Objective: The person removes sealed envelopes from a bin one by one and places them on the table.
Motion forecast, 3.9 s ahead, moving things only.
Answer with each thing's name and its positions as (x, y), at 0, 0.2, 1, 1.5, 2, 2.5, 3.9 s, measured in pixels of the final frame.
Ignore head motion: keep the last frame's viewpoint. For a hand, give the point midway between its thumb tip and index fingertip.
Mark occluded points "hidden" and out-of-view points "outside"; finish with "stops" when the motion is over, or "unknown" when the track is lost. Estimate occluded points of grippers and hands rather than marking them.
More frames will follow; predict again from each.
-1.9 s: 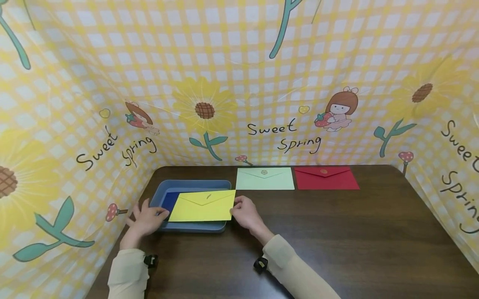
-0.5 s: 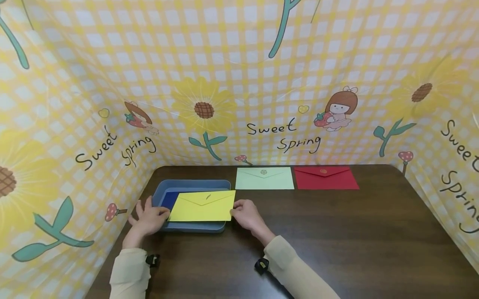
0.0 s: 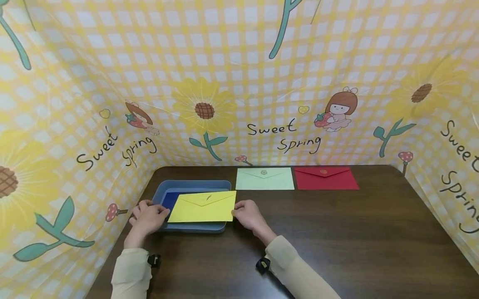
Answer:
yellow envelope: (204, 207) (205, 207) (206, 205) (209, 205) (213, 205) (217, 204) (233, 201)
left hand: (161, 210) (164, 212) (167, 212) (170, 211) (172, 212) (176, 211) (186, 213)
right hand: (225, 210) (225, 211) (227, 208) (230, 208) (233, 207) (238, 207) (255, 204)

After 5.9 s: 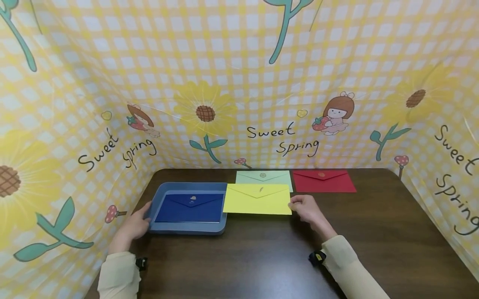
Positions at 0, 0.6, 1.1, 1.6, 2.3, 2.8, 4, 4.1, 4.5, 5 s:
yellow envelope: (257, 199) (264, 197) (268, 200) (266, 202) stops
right hand: (281, 203) (287, 203) (290, 204) (288, 206) (288, 208) (286, 210) (285, 212) (285, 212) (286, 210) (288, 209)

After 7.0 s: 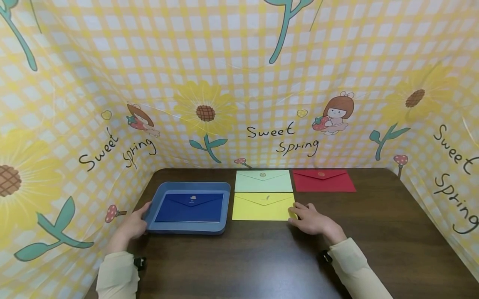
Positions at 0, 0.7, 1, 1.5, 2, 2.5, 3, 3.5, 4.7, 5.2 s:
left hand: (141, 210) (140, 210) (141, 210) (141, 211) (143, 207) (151, 210) (150, 211) (150, 211) (152, 214) (153, 215)
right hand: (280, 214) (279, 214) (279, 215) (279, 215) (281, 203) (273, 202) (261, 211) (244, 212) (206, 214) (207, 214)

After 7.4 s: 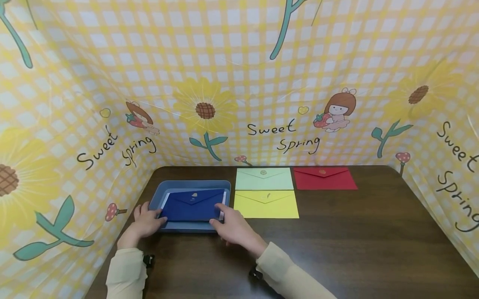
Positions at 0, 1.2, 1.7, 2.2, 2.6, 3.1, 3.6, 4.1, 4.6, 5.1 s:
dark blue envelope: (192, 205) (193, 205) (194, 206) (200, 205) (202, 206) (203, 206) (204, 205) (206, 205) (209, 205) (212, 205)
left hand: (157, 212) (159, 213) (159, 213) (162, 212) (161, 214) (163, 213) (163, 214) (165, 214) (166, 214) (171, 214)
right hand: (205, 212) (212, 203) (213, 205) (219, 208) (223, 209) (222, 212) (224, 211) (228, 209) (231, 208) (234, 208)

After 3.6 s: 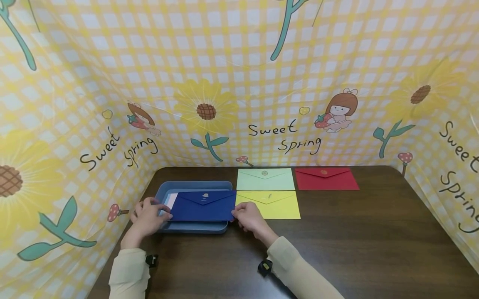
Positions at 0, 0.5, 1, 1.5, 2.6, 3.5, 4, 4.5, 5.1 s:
dark blue envelope: (205, 206) (208, 205) (210, 206) (213, 205) (223, 204) (231, 204) (235, 203) (241, 203) (250, 202)
left hand: (165, 214) (166, 215) (168, 215) (172, 214) (182, 213) (171, 201) (154, 203) (148, 204) (143, 208)
right hand: (225, 211) (229, 210) (232, 209) (235, 209) (247, 208) (255, 208) (259, 207) (265, 206) (274, 205)

